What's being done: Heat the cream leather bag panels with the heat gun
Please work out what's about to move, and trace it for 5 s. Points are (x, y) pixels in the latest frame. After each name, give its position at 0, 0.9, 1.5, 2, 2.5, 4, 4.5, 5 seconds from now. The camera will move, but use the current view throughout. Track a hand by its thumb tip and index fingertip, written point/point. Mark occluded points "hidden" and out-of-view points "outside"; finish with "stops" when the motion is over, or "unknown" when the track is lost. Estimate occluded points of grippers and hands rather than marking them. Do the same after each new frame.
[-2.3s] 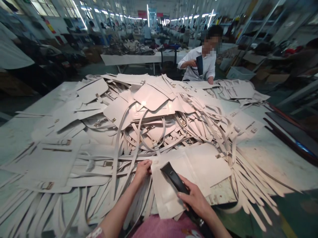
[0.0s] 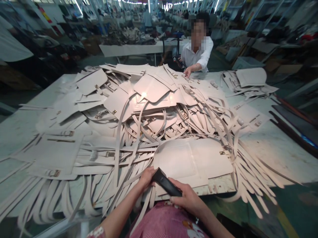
black heat gun with hose: (167, 185) (176, 152) (203, 162) (205, 155) (207, 148) (224, 168) (242, 175) (227, 196)
cream leather bag panel: (190, 163) (194, 162) (192, 162) (195, 161) (197, 158) (198, 168) (191, 164) (189, 167)
left hand: (160, 169)/(159, 170) (162, 147)/(164, 146) (167, 145)/(168, 141) (192, 141)/(193, 139) (199, 139)/(201, 138) (199, 144)/(199, 149) (190, 142)/(187, 146) unknown
right hand: (174, 200)/(167, 180) (176, 160)/(173, 147) (202, 165)/(203, 156) unknown

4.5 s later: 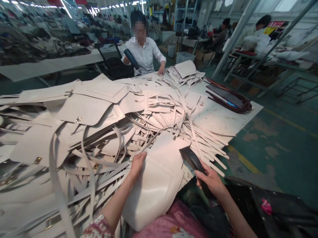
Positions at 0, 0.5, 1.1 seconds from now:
black heat gun with hose: (195, 163) (192, 189) (189, 178)
cream leather bag panel: (157, 175) (157, 178) (157, 182)
right hand: (194, 172)/(195, 159) (194, 197)/(191, 181) (191, 184)/(190, 172)

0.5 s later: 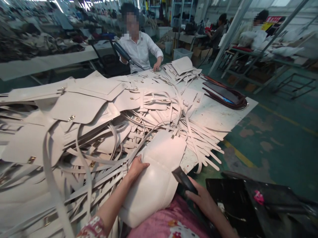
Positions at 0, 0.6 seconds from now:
black heat gun with hose: (185, 182) (183, 172)
right hand: (187, 190)/(185, 175) (185, 178)/(184, 166)

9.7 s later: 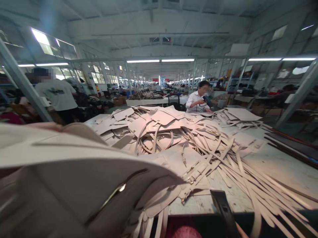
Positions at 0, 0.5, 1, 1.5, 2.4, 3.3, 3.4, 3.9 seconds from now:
black heat gun with hose: hidden hidden hidden (224, 190) (260, 220) (227, 190) (228, 183) (212, 171)
cream leather bag panel: hidden (188, 161) (188, 168) (186, 170) (177, 176) (179, 177) (177, 178) (176, 187)

